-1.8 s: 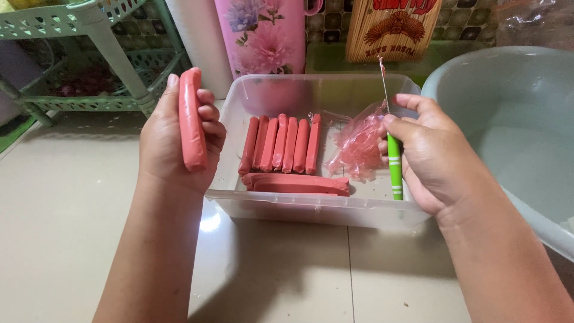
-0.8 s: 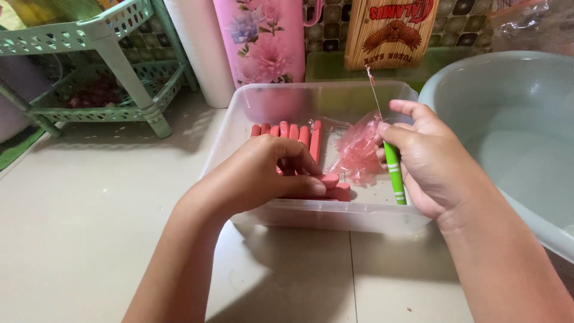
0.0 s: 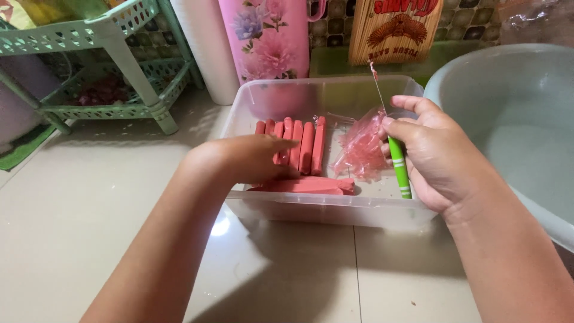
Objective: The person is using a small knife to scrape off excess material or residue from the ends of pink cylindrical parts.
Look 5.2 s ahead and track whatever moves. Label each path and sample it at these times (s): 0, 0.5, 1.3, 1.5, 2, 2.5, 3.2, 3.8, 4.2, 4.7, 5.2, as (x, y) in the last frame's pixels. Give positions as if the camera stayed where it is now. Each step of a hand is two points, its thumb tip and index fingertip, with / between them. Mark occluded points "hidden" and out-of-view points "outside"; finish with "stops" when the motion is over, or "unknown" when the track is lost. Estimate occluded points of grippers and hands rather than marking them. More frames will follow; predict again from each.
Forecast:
small green-handled knife: (391, 131) (390, 132) (389, 132) (389, 133) (391, 133) (388, 133) (384, 138) (376, 130) (360, 124) (344, 123) (343, 125)
pink sausage: (268, 135) (268, 135) (268, 135) (268, 135) (271, 142) (268, 105) (239, 86) (268, 131) (279, 120) (276, 104) (269, 98)
left hand: (294, 174)/(297, 145) (282, 164)/(283, 171) (267, 154)/(270, 154) (279, 168)/(277, 159) (266, 176)/(266, 152) (258, 92)/(269, 85) (225, 48)/(229, 43) (280, 101)/(278, 94) (287, 114)/(287, 96) (302, 95)/(279, 79) (304, 96)/(281, 86)
right hand: (386, 123)/(389, 100) (385, 124)/(386, 102) (383, 124)/(383, 102) (385, 125)/(385, 102) (385, 125)/(385, 103) (382, 126)/(381, 103) (378, 128)/(383, 113) (370, 131)/(362, 114) (355, 130)/(336, 100) (351, 137)/(323, 103) (349, 137)/(321, 106)

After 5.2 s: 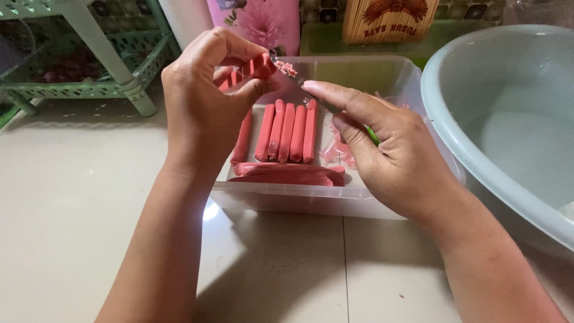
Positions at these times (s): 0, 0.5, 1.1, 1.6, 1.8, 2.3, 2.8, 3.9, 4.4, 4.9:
small green-handled knife: (334, 109) (336, 108) (329, 109) (329, 109) (330, 108) (329, 108) (333, 107) (334, 102) (353, 84) (365, 90)
pink sausage: (243, 74) (239, 72) (232, 64) (232, 60) (234, 61) (235, 58) (243, 56) (252, 72) (263, 66) (279, 70)
left hand: (291, 74)/(264, 63) (278, 67)/(259, 58) (268, 61)/(245, 59) (266, 64)/(254, 56) (267, 63)/(257, 59) (264, 62)/(255, 56) (269, 58)/(265, 43) (276, 62)/(242, 52) (303, 69)/(258, 47) (310, 69)/(287, 52)
right hand: (340, 123)/(309, 87) (339, 119)/(307, 88) (337, 124)/(306, 92) (339, 123)/(306, 92) (338, 122)/(305, 91) (340, 123)/(306, 92) (344, 123)/(309, 89) (344, 115)/(315, 79) (357, 99)/(344, 48) (370, 87)/(350, 71)

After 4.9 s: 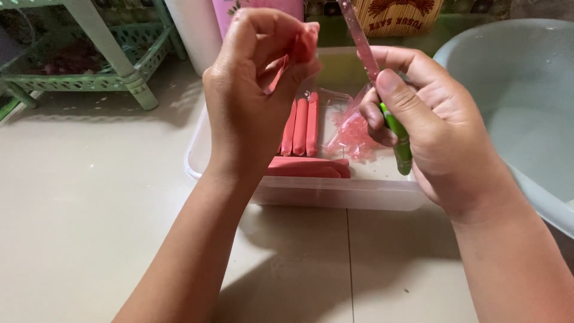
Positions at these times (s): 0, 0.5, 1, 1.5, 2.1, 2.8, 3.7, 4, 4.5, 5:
small green-handled knife: (376, 81) (360, 92) (344, 99) (343, 98) (344, 96) (346, 93) (354, 90) (352, 93) (349, 104) (351, 106)
pink sausage: (289, 59) (272, 54) (242, 51) (243, 55) (252, 60) (263, 69) (258, 51) (274, 68) (285, 86) (288, 98)
left hand: (320, 59)/(298, 40) (313, 47)/(284, 36) (295, 58)/(263, 32) (302, 59)/(247, 26) (305, 70)/(252, 30) (301, 77)/(247, 29) (296, 50)/(262, 39) (278, 40)/(279, 43) (314, 87)/(286, 94) (305, 88)/(314, 94)
right hand: (382, 77)/(359, 62) (363, 92)/(343, 91) (349, 106)/(336, 97) (348, 108)/(335, 97) (343, 107)/(337, 94) (348, 103)/(344, 89) (355, 97)/(346, 86) (352, 103)/(345, 89) (348, 111)/(340, 102) (349, 111)/(339, 107)

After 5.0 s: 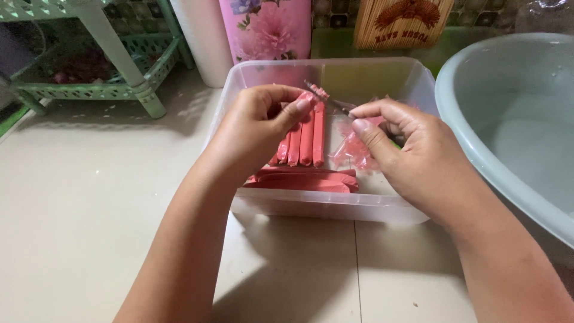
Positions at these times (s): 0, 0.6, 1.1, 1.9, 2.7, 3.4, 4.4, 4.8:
small green-handled knife: (359, 119) (358, 112) (359, 105) (360, 106) (359, 103) (363, 105) (356, 107) (354, 109)
pink sausage: (297, 111) (279, 95) (278, 77) (275, 80) (273, 81) (262, 66) (264, 70) (264, 74)
left hand: (314, 102)/(322, 107) (294, 78)/(299, 70) (299, 72)/(295, 54) (303, 83)/(304, 67) (303, 75)/(304, 69) (283, 63)/(284, 47) (289, 76)/(292, 60) (292, 79)/(295, 65)
right hand: (357, 125)/(347, 120) (359, 120)/(346, 110) (360, 117)/(351, 96) (362, 115)/(353, 96) (363, 111)/(353, 95) (364, 111)/(353, 94) (358, 116)/(350, 99) (358, 118)/(347, 100)

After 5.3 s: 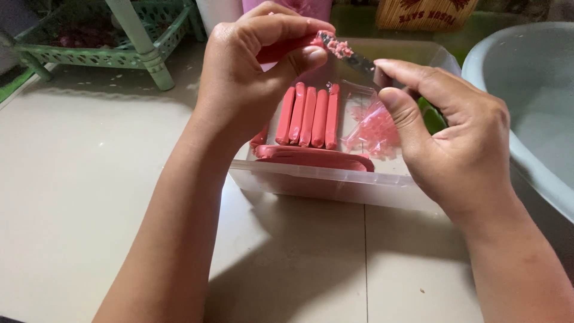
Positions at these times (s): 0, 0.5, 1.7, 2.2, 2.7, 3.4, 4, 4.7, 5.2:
small green-handled knife: (386, 81) (385, 81) (382, 92) (384, 82) (392, 75) (384, 102) (395, 105) (383, 87) (387, 90)
pink sausage: (289, 48) (289, 53) (322, 108) (311, 79) (313, 67) (280, 75) (314, 90) (333, 90) (337, 89)
left hand: (324, 53)/(330, 29) (327, 53)/(334, 39) (345, 94)/(318, 123) (341, 74)/(333, 41) (331, 62)/(322, 30) (318, 80)/(307, 54) (354, 105)/(342, 74) (359, 100)/(359, 81) (356, 100)/(358, 77)
right hand: (387, 88)/(380, 70) (384, 86)/(381, 64) (381, 100)/(372, 84) (383, 87)/(374, 70) (397, 83)/(378, 62) (389, 114)/(371, 90) (401, 114)/(385, 93) (394, 79)/(360, 99) (389, 75)/(365, 79)

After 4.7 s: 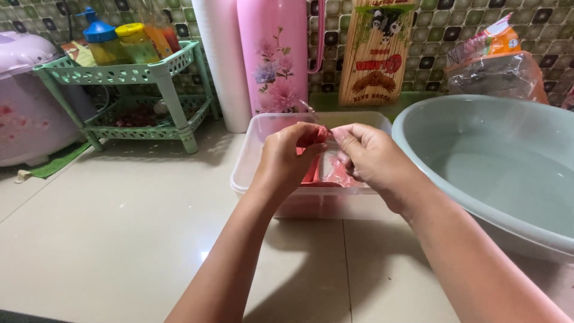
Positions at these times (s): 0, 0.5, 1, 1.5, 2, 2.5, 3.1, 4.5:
small green-handled knife: (334, 135) (337, 136) (342, 138) (334, 146) (351, 145) (355, 147) (351, 148) (339, 142)
pink sausage: (309, 140) (311, 139) (311, 145) (312, 151) (328, 150) (331, 153) (327, 150) (317, 143)
left hand: (325, 145)/(324, 134) (323, 145)/(323, 132) (325, 150)/(320, 135) (325, 157)/(325, 141) (347, 154)/(343, 142) (347, 158)/(344, 145) (345, 151)/(337, 142) (337, 147)/(321, 144)
right hand: (337, 130)/(323, 142) (336, 128)/(325, 132) (342, 131)/(331, 131) (336, 141)/(322, 142) (357, 140)/(342, 141) (360, 143)/(344, 143) (354, 143)/(335, 140) (345, 137)/(326, 136)

